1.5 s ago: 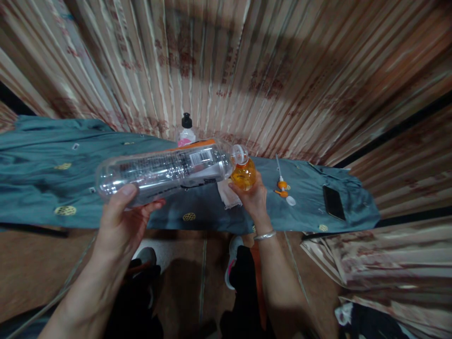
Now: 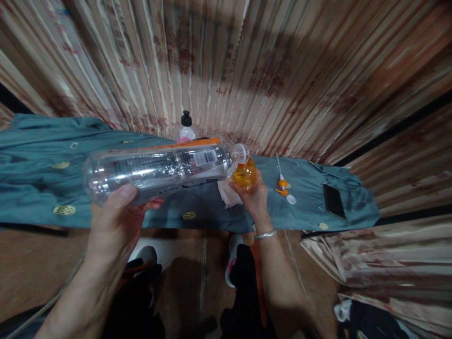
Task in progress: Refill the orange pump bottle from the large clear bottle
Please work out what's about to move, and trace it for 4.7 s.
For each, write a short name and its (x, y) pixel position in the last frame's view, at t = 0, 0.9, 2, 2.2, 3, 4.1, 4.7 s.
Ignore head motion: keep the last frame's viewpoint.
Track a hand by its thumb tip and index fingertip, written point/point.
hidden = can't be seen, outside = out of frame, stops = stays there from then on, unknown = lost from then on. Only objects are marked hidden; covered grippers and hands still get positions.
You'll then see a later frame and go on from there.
left hand: (144, 184)/(140, 168) (146, 184)/(140, 171) (151, 185)/(145, 182) (152, 185)/(146, 184) (151, 186)/(144, 182) (151, 186)/(144, 181) (148, 190)/(144, 185)

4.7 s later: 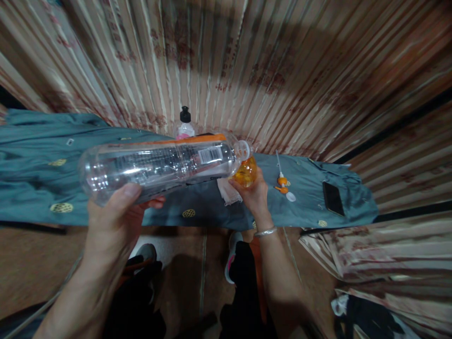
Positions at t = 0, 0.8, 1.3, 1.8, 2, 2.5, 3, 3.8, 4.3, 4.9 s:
left hand: (147, 187)/(143, 182) (148, 186)/(143, 180) (150, 184)/(142, 182) (150, 185)/(137, 150) (149, 185)/(136, 150) (151, 185)/(141, 177) (152, 186)/(141, 178) (147, 186)/(141, 161) (147, 186)/(139, 159) (149, 187)/(138, 157)

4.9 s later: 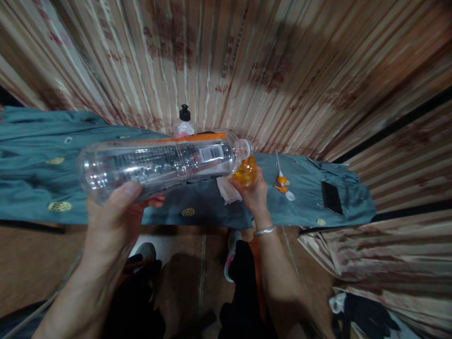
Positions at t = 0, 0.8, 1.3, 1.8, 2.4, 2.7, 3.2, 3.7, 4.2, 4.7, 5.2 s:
left hand: (148, 185)/(137, 155) (150, 184)/(135, 148) (150, 184)/(140, 155) (152, 184)/(141, 157) (151, 183)/(139, 153) (150, 184)/(138, 156) (149, 186)/(140, 170) (147, 187)/(132, 148) (154, 196)/(147, 178) (153, 193)/(148, 184) (154, 194)/(142, 182)

